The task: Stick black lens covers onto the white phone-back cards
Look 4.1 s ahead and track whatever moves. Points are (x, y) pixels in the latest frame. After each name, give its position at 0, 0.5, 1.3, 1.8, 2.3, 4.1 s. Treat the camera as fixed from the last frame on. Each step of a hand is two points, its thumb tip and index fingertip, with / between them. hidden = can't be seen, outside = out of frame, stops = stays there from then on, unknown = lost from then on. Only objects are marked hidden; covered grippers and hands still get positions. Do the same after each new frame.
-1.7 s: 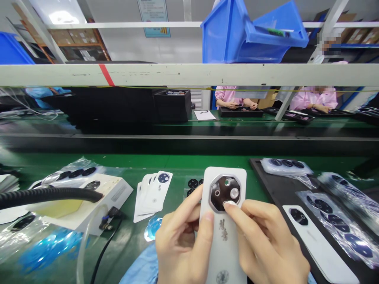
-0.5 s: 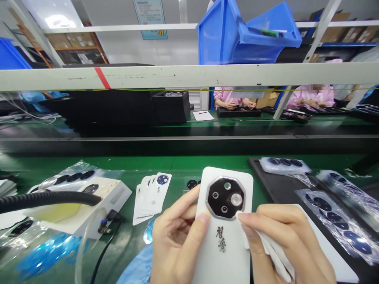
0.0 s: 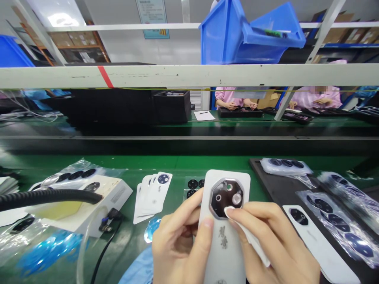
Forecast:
folded white wiping cloth: (251, 239) (245, 234) (258, 246) (255, 245) (252, 244) hidden

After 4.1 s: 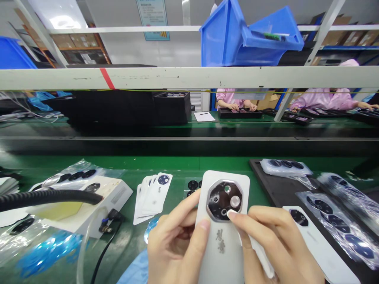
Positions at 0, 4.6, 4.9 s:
white phone-back card with black lens cover: (221, 237) (2, 267) (173, 223)
left hand: (213, 210)/(206, 190) outside/(43, 186) (163, 201)/(159, 178)

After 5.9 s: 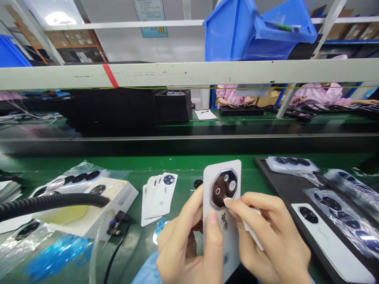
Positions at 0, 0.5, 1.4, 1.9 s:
white phone-back card with black lens cover: (224, 222) (225, 223) (229, 232) (230, 231)
folded white wiping cloth: (248, 226) (249, 228) (293, 254) hidden
left hand: (210, 209)/(204, 191) (211, 210)/(205, 192) (210, 202)/(204, 182) (216, 209)/(205, 191)
right hand: (244, 211)/(227, 204) (246, 211)/(228, 204) (271, 230)/(259, 225) unknown

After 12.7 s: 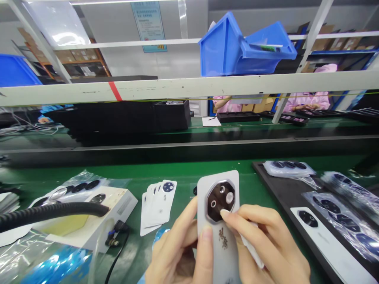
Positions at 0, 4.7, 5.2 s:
folded white wiping cloth: (246, 242) hidden (122, 166)
right hand: (244, 226)/(225, 219) (22, 219)/(31, 207) (117, 168)/(116, 164)

